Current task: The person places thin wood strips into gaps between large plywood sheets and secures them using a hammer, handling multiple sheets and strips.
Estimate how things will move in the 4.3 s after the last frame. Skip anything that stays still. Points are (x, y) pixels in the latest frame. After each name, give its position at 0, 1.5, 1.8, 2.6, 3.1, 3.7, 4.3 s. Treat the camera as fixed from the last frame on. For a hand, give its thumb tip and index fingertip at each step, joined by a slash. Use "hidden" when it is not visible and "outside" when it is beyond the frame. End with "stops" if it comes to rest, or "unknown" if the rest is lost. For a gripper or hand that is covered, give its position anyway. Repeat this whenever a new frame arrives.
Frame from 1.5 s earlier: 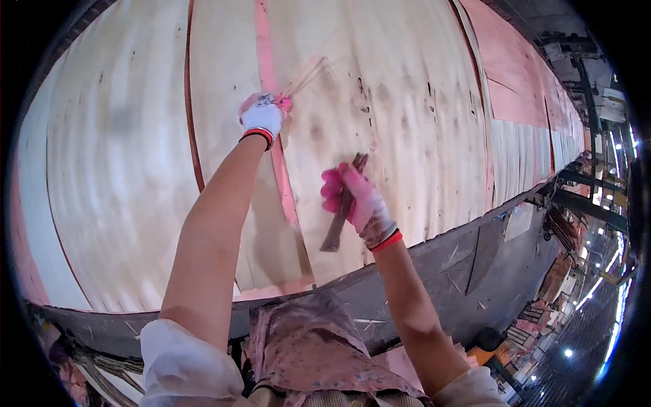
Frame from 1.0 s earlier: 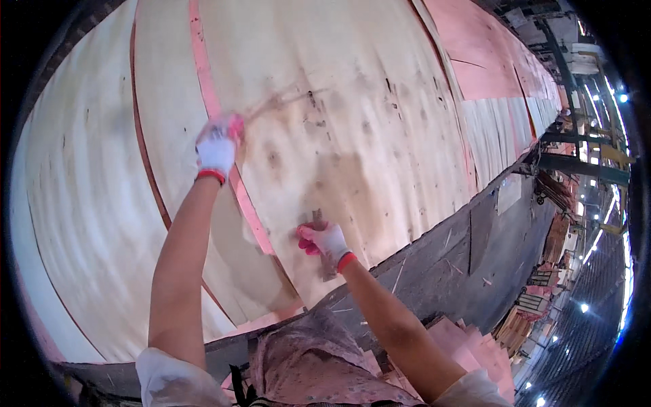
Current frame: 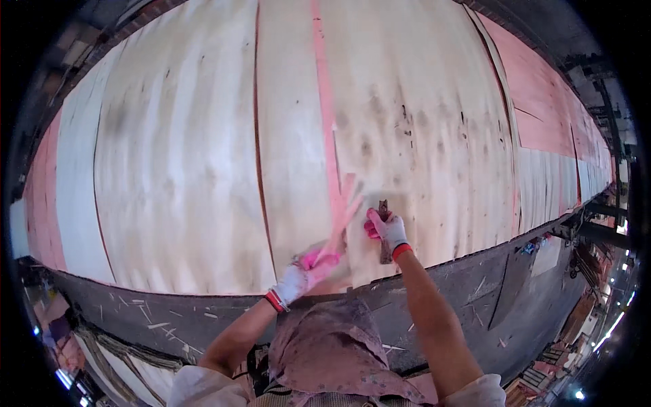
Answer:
metal hammer tool: (384, 232) hidden outside hidden hidden outside hidden
bunch of thin pink wood strips: (337, 229) (384, 393) (330, 406) hidden hidden hidden hidden
left hand: (326, 263)/(330, 246) (371, 398)/(376, 390) (326, 405)/(331, 404) outside outside outside outside
right hand: (371, 214)/(369, 217) (360, 404)/(367, 400) outside outside outside outside outside

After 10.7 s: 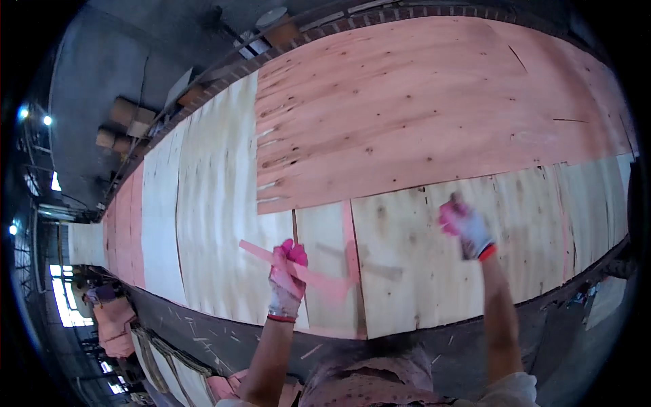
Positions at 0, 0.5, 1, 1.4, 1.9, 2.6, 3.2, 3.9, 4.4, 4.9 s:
metal hammer tool: (462, 226) (287, 290) (235, 274) hidden hidden hidden (278, 272) (253, 266) (253, 263) (260, 273)
bunch of thin pink wood strips: (295, 270) (245, 286) (221, 283) (223, 285) (230, 263) (272, 278) (265, 275) (245, 274) (245, 270) (250, 268)
left hand: (277, 250)/(292, 244) (227, 281)/(224, 269) (215, 290)/(209, 271) (236, 279)/(243, 279) (241, 268)/(249, 269) (267, 276)/(267, 277) (268, 281)/(268, 277) (247, 284)/(249, 276) (247, 285)/(242, 271) (253, 281)/(251, 270)
right hand: (443, 210)/(440, 212) (274, 292)/(274, 282) (226, 282)/(227, 272) (211, 293)/(208, 289) (210, 263)/(211, 258) (273, 279)/(281, 281) (268, 279)/(270, 271) (242, 275)/(246, 270) (244, 267)/(257, 272) (248, 262)/(252, 265)

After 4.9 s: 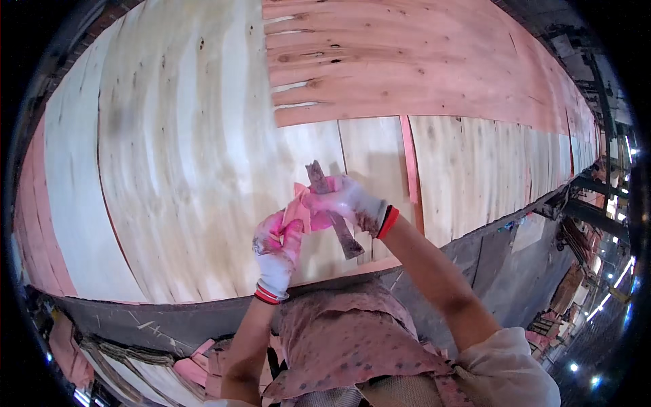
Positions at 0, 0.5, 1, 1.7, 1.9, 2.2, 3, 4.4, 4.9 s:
metal hammer tool: (333, 211) (320, 203) (306, 87) (262, 87) (317, 104) (293, 125) (325, 15) (339, 82) (350, 99)
bunch of thin pink wood strips: (298, 209) (281, 193) (219, 202) (230, 203) (244, 191) (255, 168) (218, 173) (315, 97) (311, 105)
short pink wood strip: hidden hidden (314, 91) (296, 87) (289, 86) stops
short pink wood strip: hidden hidden hidden hidden hidden (278, 146) (281, 19) outside outside
left hand: (301, 227)/(291, 211) (285, 214)/(278, 205) (225, 215)/(220, 205) (240, 220)/(234, 211) (252, 216)/(242, 207) (261, 190)/(259, 178) (229, 178)/(230, 176) (315, 137)/(306, 104) (310, 145)/(303, 119)
right hand: (306, 199)/(306, 203) (303, 171)/(295, 181) (308, 104)/(316, 85) (270, 99)/(270, 91) (297, 78)/(293, 83) (290, 144)/(292, 136) (291, 12)/(305, 10) (339, 91)/(343, 92) (334, 105)/(330, 103)

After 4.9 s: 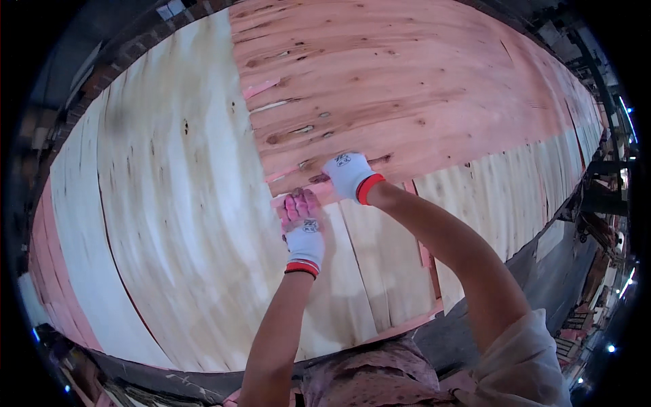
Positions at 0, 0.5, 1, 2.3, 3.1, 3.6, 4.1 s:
metal hammer tool: (351, 169) (402, 204) (361, 327) (246, 401) outside hidden hidden
bunch of thin pink wood strips: (308, 197) (329, 192) (309, 199) hidden hidden hidden hidden
left hand: (317, 224)/(306, 197) (317, 194)/(306, 189) (219, 364)/(226, 361) (294, 404)/(295, 401) outside outside outside
right hand: (335, 180)/(331, 177) (373, 213)/(373, 199) (357, 336)/(352, 322) outside/(245, 397) outside outside outside

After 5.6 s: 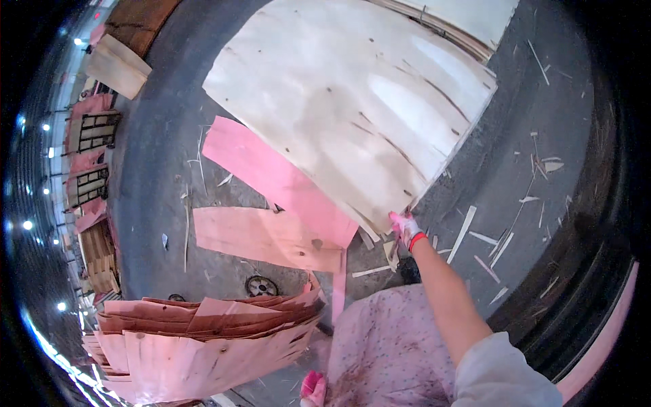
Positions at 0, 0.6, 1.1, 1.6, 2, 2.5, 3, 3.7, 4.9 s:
metal hammer tool: (399, 234) (394, 236) (399, 242) (399, 223) (451, 259) (531, 396) (551, 385) (611, 287) hidden
large pale veneer sheet: (351, 102) (346, 112) (361, 122) (360, 96) (357, 79) (414, 116) (447, 118) (546, 81) hidden
left hand: (320, 381)/(314, 371) (311, 385)/(305, 376) (320, 390)/(312, 381) (316, 365)/(316, 352) (286, 300)/(295, 285) (264, 188)/(295, 170) (287, 160)/(294, 163) unknown
right hand: (393, 213)/(396, 211) (380, 225)/(387, 216) (389, 234)/(392, 225) (379, 197)/(383, 200) (435, 228)/(431, 220) (560, 361)/(556, 334) (577, 358)/(569, 335) (615, 276)/(608, 269) (628, 230)/(628, 223)

